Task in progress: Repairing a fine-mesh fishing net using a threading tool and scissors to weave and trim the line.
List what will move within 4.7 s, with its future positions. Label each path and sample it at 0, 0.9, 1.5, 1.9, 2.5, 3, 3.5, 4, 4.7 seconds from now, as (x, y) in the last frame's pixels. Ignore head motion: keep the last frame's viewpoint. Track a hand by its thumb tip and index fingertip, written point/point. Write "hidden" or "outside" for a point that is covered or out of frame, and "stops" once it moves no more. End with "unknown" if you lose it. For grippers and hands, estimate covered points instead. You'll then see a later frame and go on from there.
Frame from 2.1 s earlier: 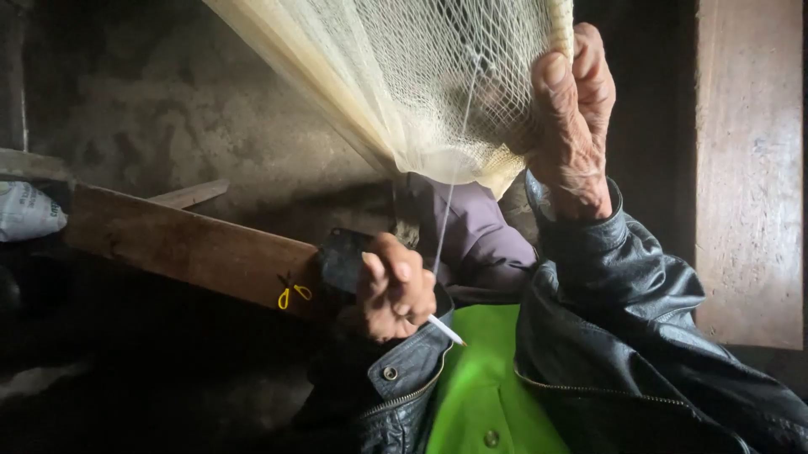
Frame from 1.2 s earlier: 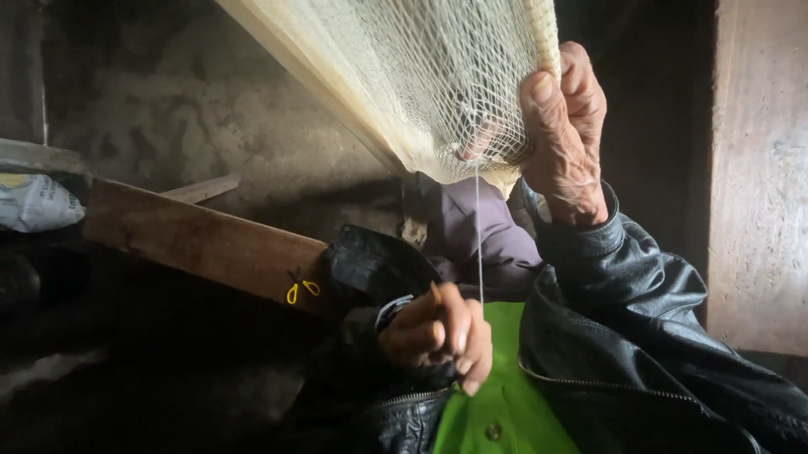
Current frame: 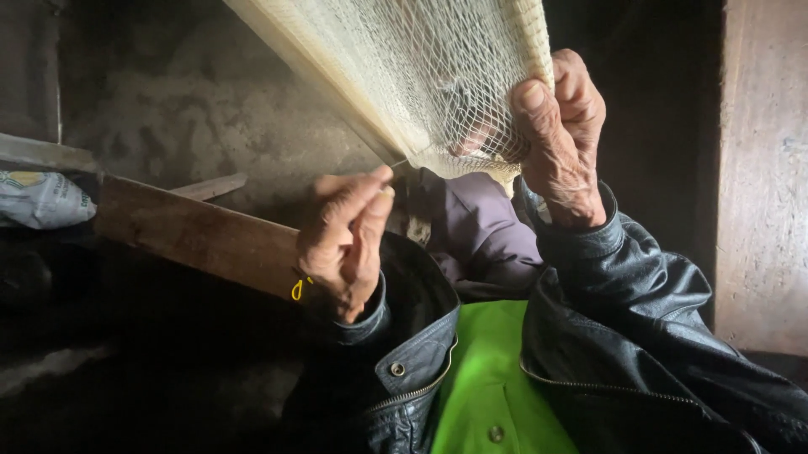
wooden netting needle wound with white line: (360, 208) (393, 137) (397, 141) (407, 138) (399, 139) (404, 139) (402, 137) (412, 133) (406, 138)
left hand: (359, 305)/(366, 183) (412, 135)/(399, 111) (417, 138)/(407, 114) (422, 135)/(416, 114) (418, 135)/(411, 114) (423, 134)/(414, 110) (418, 132)/(412, 110) (426, 131)/(418, 112) (427, 134)/(416, 113)
right hand: (526, 88)/(536, 107) (523, 97)/(530, 107) (518, 95)/(525, 109) (515, 98)/(516, 113) (516, 98)/(520, 116) (519, 96)/(526, 110) (518, 97)/(528, 109) (513, 99)/(520, 115) (515, 99)/(522, 112)

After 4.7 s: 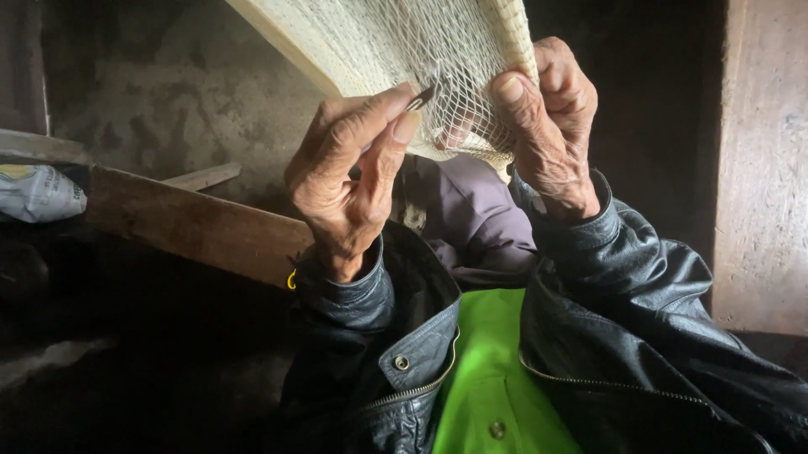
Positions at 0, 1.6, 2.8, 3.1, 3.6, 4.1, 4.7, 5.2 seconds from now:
cream fine-mesh fishing net: (407, 57) (402, 53) (394, 35) (275, 13) (363, 38) (387, 45) (416, 59) (345, 36)
wooden netting needle wound with white line: (389, 125) (306, 310) (376, 132) (489, 89) (462, 110) (405, 110) (342, 101) (447, 116)
left hand: (412, 120)/(398, 97) (224, 408)/(273, 363) (361, 136)/(413, 103) (440, 107)/(483, 45) (437, 207)/(483, 143) (468, 127)/(483, 135) (330, 119)/(342, 93) (478, 172)/(454, 151)
right hand: (505, 80)/(513, 93) (494, 89)/(490, 81) (469, 92)/(493, 74) (463, 134)/(460, 102) (481, 121)/(474, 81) (470, 118)/(471, 91) (456, 116)/(472, 93) (462, 127)/(462, 105)

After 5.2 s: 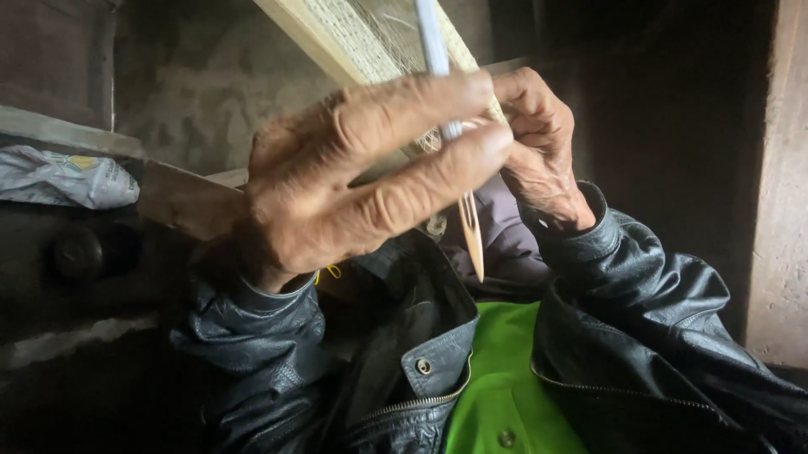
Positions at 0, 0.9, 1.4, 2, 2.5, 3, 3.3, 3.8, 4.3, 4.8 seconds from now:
cream fine-mesh fishing net: (372, 40) (414, 61) (421, 63) (423, 67) (417, 65) (410, 72) (411, 74) (409, 73) (414, 75) (413, 79)
wooden netting needle wound with white line: (446, 107) (292, 39) (296, 30) (314, 41) (345, 74) (350, 102) (359, 120) (397, 219) (319, 272) (318, 198)
left hand: (481, 166)/(437, 131) (360, 36)/(325, 34) (342, 22)/(316, 14) (348, 29)/(342, 16) (390, 86)/(386, 71) (420, 159)/(395, 138) (425, 159)/(416, 163) (417, 258)/(387, 260) (269, 353)/(266, 296) (307, 207)/(333, 198)
right hand: (478, 129)/(480, 108) (467, 127)/(483, 109) (467, 127)/(485, 108) (465, 131)/(484, 111) (466, 131)/(484, 109) (465, 129)/(483, 106) (449, 138)/(461, 125) (457, 128)/(470, 122) (466, 128)/(479, 125) (462, 127)/(478, 124)

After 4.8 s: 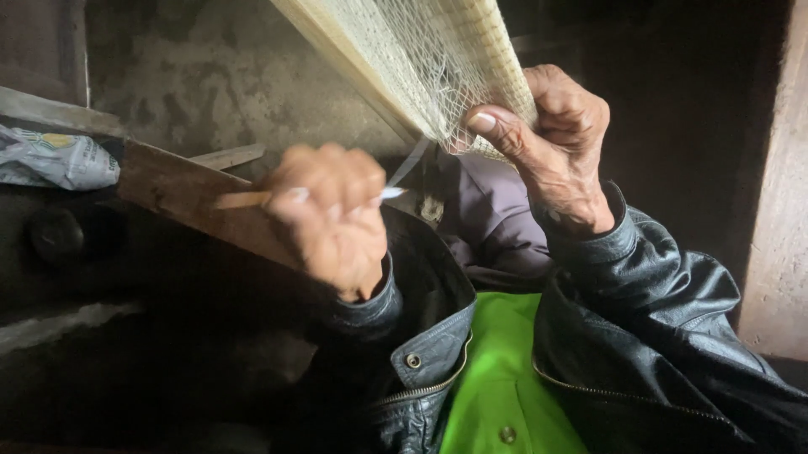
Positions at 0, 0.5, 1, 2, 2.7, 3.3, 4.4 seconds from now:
cream fine-mesh fishing net: (419, 61) (420, 55) (420, 63) (429, 58) (436, 50) (428, 50) (429, 53)
wooden netting needle wound with white line: (316, 197) (372, 134) (359, 169) (366, 181) (363, 184) (358, 180) (387, 176)
left hand: (304, 206)/(332, 196) (386, 139)/(392, 105) (393, 183)/(407, 133) (433, 172)/(425, 149) (423, 159)/(407, 153) (394, 131)/(396, 135) (424, 135)/(404, 140)
right hand: (472, 116)/(489, 113) (469, 116)/(484, 109) (465, 119)/(479, 111) (480, 111)/(488, 106) (466, 106)/(480, 104) (466, 108)/(482, 110) (475, 101)/(473, 112)

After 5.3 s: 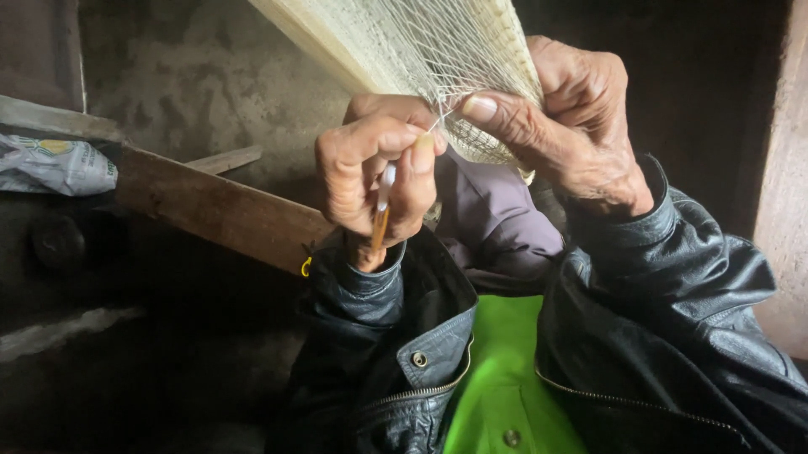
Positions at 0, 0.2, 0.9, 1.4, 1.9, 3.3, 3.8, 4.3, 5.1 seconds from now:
cream fine-mesh fishing net: (419, 57) (419, 54) (419, 47) (401, 55) (415, 63) (418, 52) (421, 41) (390, 31) (418, 54)
wooden netting needle wound with white line: (386, 184) (388, 185) (383, 192) (370, 203) (336, 217) (358, 206) (353, 144) (382, 139) hidden
left hand: (421, 144)/(401, 141) (418, 148)/(397, 140) (417, 151)/(398, 142) (405, 155)/(384, 149) (378, 163)/(365, 145) (392, 154)/(398, 122) (388, 96)/(366, 26) (426, 94)/(424, 65) (356, 130)/(345, 139)
right hand: (466, 105)/(468, 116) (458, 129)/(473, 131) (459, 112)/(463, 112) (441, 118)/(449, 124) (453, 90)/(468, 102) (500, 57)/(517, 83) (499, 61)/(511, 83) (476, 76)/(494, 104) (550, 42)/(536, 68)

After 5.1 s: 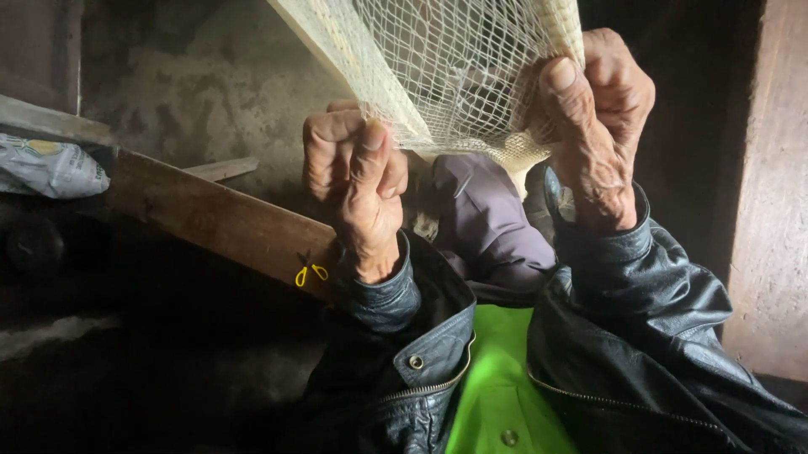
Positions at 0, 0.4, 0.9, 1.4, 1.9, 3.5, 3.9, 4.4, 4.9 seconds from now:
cream fine-mesh fishing net: (442, 69) (439, 74) (445, 77) (448, 77) (447, 79) (459, 42) (460, 42) (462, 45) (450, 47)
wooden netting needle wound with white line: hidden hidden hidden hidden hidden (473, 200) (498, 192) (522, 183) (420, 254)
left hand: (380, 133)/(369, 141) (362, 136)/(356, 148) (348, 144)/(341, 156) (370, 145)/(366, 158) (374, 141)/(369, 154) (515, 189)/(496, 161) (506, 206)/(521, 175) (529, 186)/(533, 174) (403, 245)/(422, 235)
right hand: (558, 65)/(543, 89) (571, 60)/(562, 90) (594, 42)/(582, 35) (594, 49)/(579, 47) (588, 59)/(581, 39) (627, 55)/(610, 73) (627, 53)/(611, 67) (629, 55)/(615, 71) (615, 41)/(588, 49)

